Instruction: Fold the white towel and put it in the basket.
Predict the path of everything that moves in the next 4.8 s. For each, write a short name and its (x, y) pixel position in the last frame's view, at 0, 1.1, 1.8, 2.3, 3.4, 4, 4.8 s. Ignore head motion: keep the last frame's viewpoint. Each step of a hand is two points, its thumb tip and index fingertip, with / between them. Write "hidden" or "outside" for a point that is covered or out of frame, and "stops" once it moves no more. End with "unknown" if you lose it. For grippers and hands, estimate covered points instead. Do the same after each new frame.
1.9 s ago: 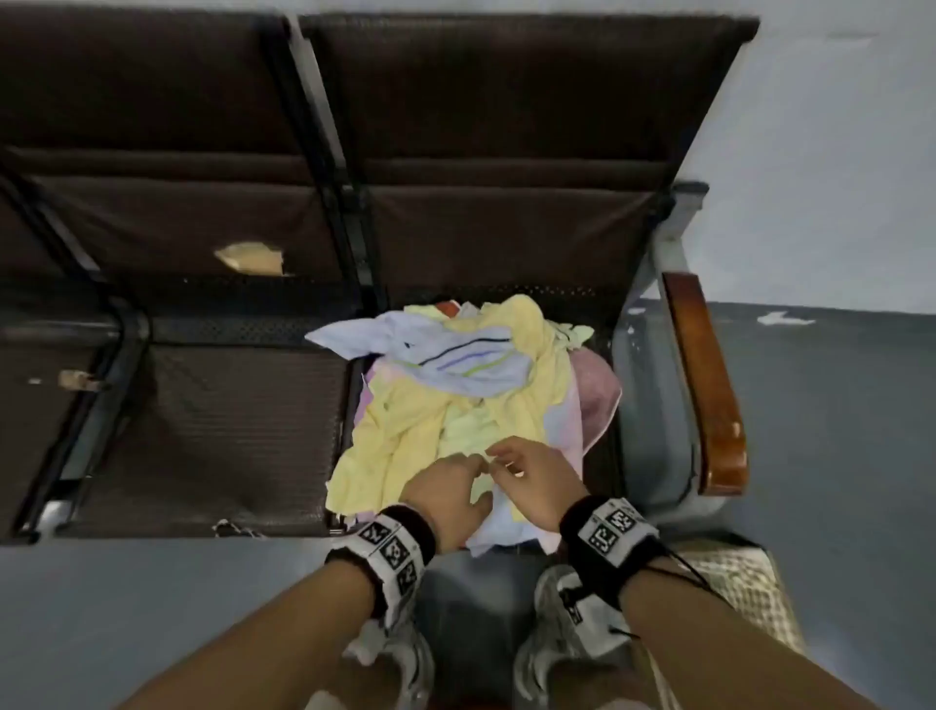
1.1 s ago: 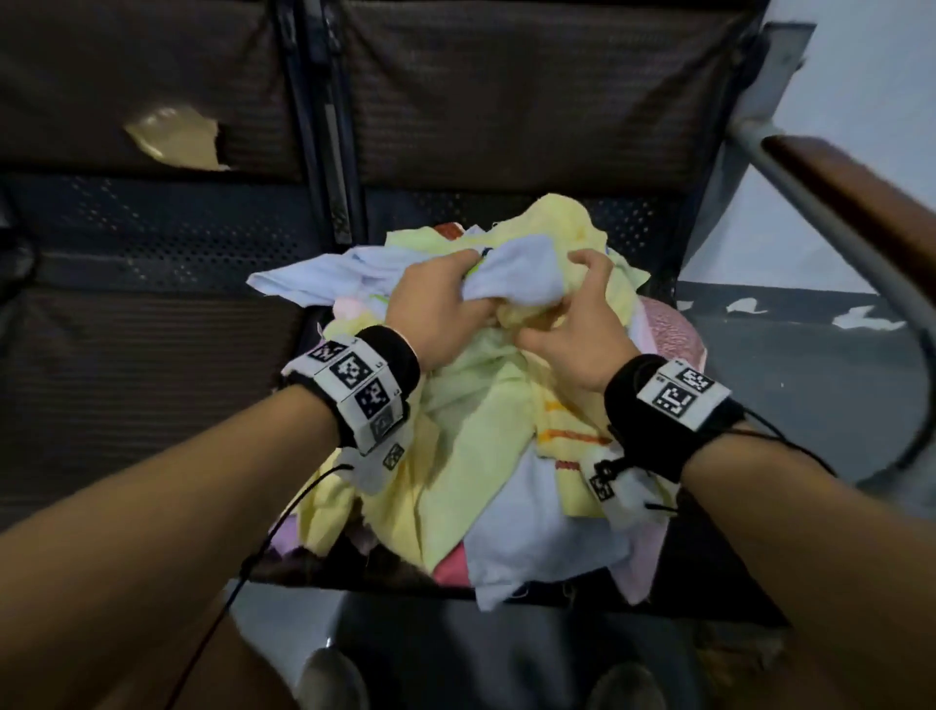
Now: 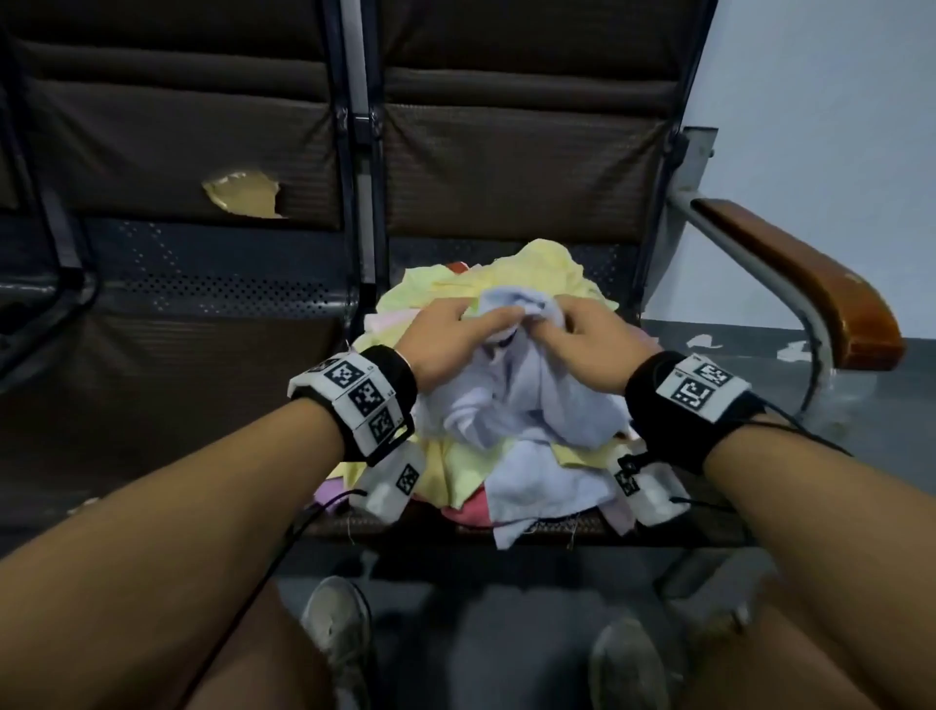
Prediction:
white towel: (519, 373) (524, 370) (503, 363) (508, 348) (505, 358) (509, 369) (531, 334)
left hand: (522, 313)/(499, 342) (471, 304)/(478, 324) (458, 288)/(470, 292) (430, 272)/(435, 268) (391, 299)/(404, 312) (384, 306)/(383, 309) (429, 252)/(421, 232)
right hand: (525, 317)/(547, 342) (569, 300)/(559, 305) (534, 350)/(521, 312) (571, 344)/(531, 312) (585, 304)/(595, 333) (607, 310)/(645, 343) (667, 244)/(685, 276)

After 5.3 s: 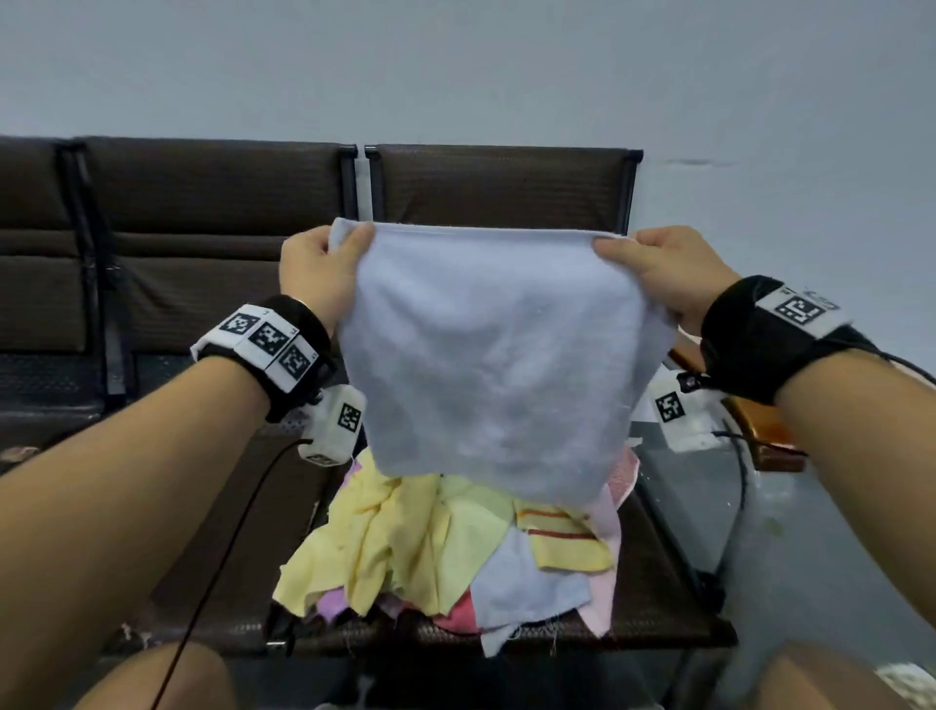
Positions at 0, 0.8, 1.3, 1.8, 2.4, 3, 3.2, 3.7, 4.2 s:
white towel: (497, 359) (504, 429) (512, 412) (509, 334) (500, 498) (495, 487) (492, 488) (493, 498) (497, 497)
left hand: (369, 221)/(360, 269) (452, 328)/(463, 306) (473, 287)/(469, 301) (453, 311)/(456, 317) (456, 448)/(454, 455) (473, 536)/(475, 493) (448, 536)/(465, 490) (450, 462)/(433, 484) (468, 476)/(448, 502)
right hand: (591, 242)/(604, 261) (530, 335)/(504, 322) (559, 321)/(565, 325) (559, 315)/(551, 327) (546, 469)/(543, 473) (517, 511)/(515, 496) (527, 554)/(517, 494) (525, 479)/(531, 488) (530, 490)/(541, 487)

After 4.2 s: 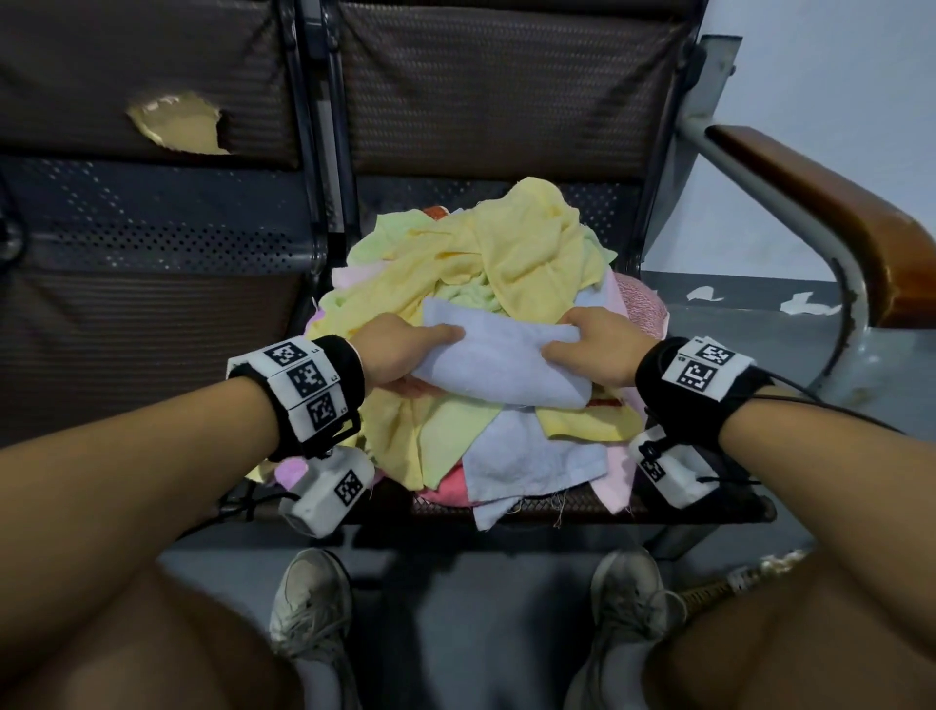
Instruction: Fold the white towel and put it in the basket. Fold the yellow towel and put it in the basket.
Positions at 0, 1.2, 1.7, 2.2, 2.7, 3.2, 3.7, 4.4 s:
white towel: (502, 356) outside (815, 634) (825, 642) (930, 666) hidden hidden hidden
yellow towel with red and orange stripes: (526, 261) (526, 261) (526, 261) (526, 261) (526, 261) (526, 261) (527, 269) (525, 344)
left hand: (463, 327)/(436, 360) (910, 608)/(889, 596) unknown
right hand: (543, 347)/(556, 343) outside (840, 630)/(822, 632) (838, 631)/(821, 635) (900, 501)/(879, 522) (538, 327)/(535, 331) (537, 319)/(561, 286) (531, 274)/(513, 222)

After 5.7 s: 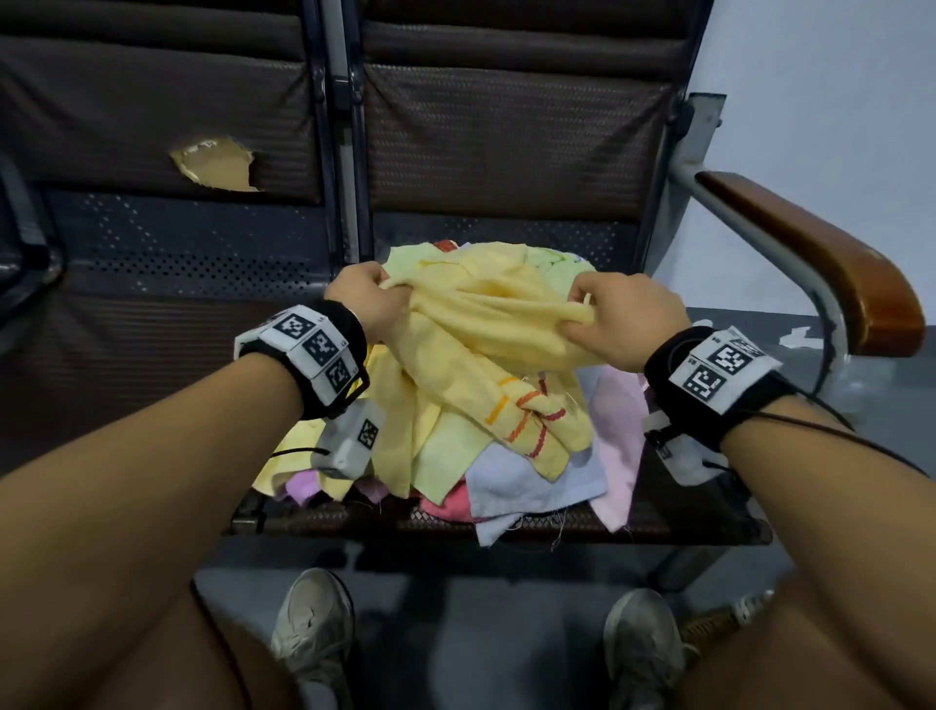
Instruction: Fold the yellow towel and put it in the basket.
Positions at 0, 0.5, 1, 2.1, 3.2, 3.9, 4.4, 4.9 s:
yellow towel with red and orange stripes: (490, 348) (478, 338) (482, 336) (451, 346) (464, 342) (501, 327) (525, 284) (528, 222)
left hand: (406, 286)/(395, 295) (363, 295)/(371, 287) (412, 341)/(412, 322) (341, 288)/(345, 274) (328, 298)/(345, 289) (386, 256)/(369, 273) (388, 136)/(375, 155) outside
right hand: (563, 321)/(580, 315) (539, 333)/(562, 334) (550, 288)/(559, 299) (503, 394)/(525, 410) (573, 305)/(575, 334) (629, 274)/(615, 290) (673, 163)/(689, 196) (651, 49)/(647, 91)

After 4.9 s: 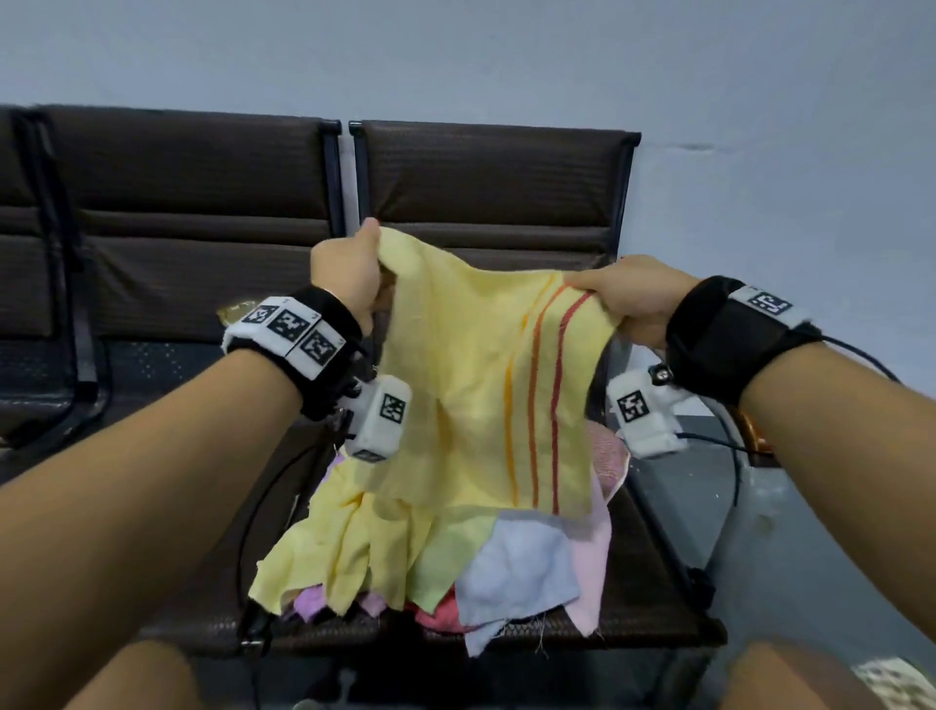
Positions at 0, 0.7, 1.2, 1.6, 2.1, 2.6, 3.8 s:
yellow towel with red and orange stripes: (490, 381) (498, 430) (515, 349) (503, 407) (499, 491) (498, 474) (499, 506)
left hand: (377, 220)/(389, 250) (468, 349)/(491, 336) (482, 236)/(481, 258) (464, 385)/(470, 391) (462, 445)/(458, 440) (477, 474)/(468, 460) (473, 473)/(447, 499)
right hand: (559, 277)/(562, 296) (528, 338)/(492, 335) (567, 255)/(570, 278) (551, 391)/(537, 396) (545, 472)/(534, 468) (525, 457)/(524, 447) (539, 492)/(535, 496)

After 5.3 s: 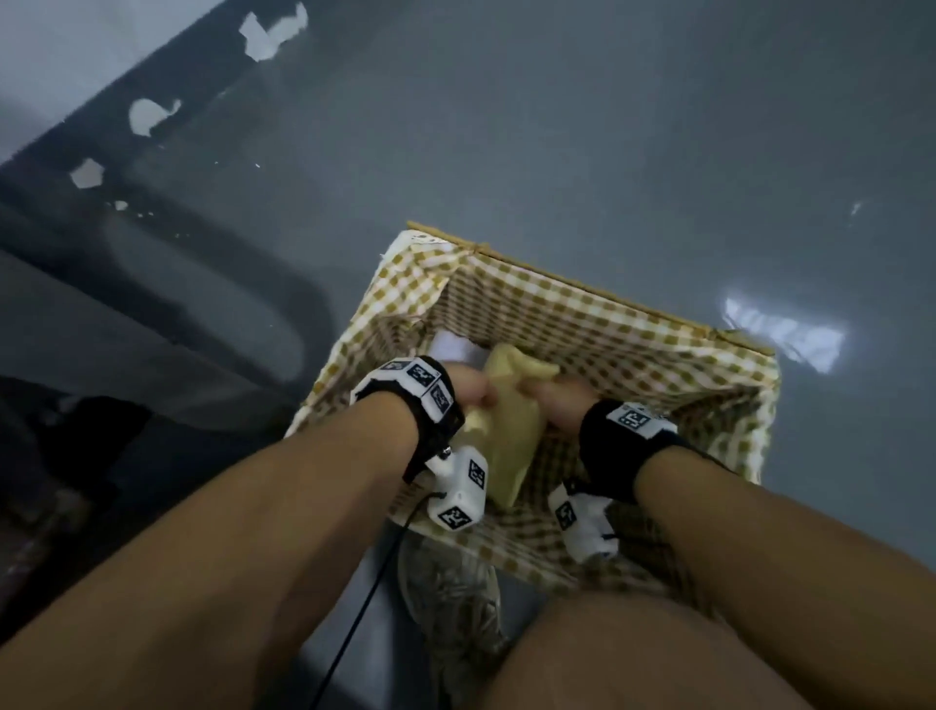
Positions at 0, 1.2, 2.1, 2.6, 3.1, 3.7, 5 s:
yellow towel with red and orange stripes: (509, 417) (353, 632) hidden hidden hidden hidden hidden
left hand: (489, 398)/(471, 399) outside outside unknown
right hand: (514, 382)/(514, 377) outside outside outside outside outside unknown

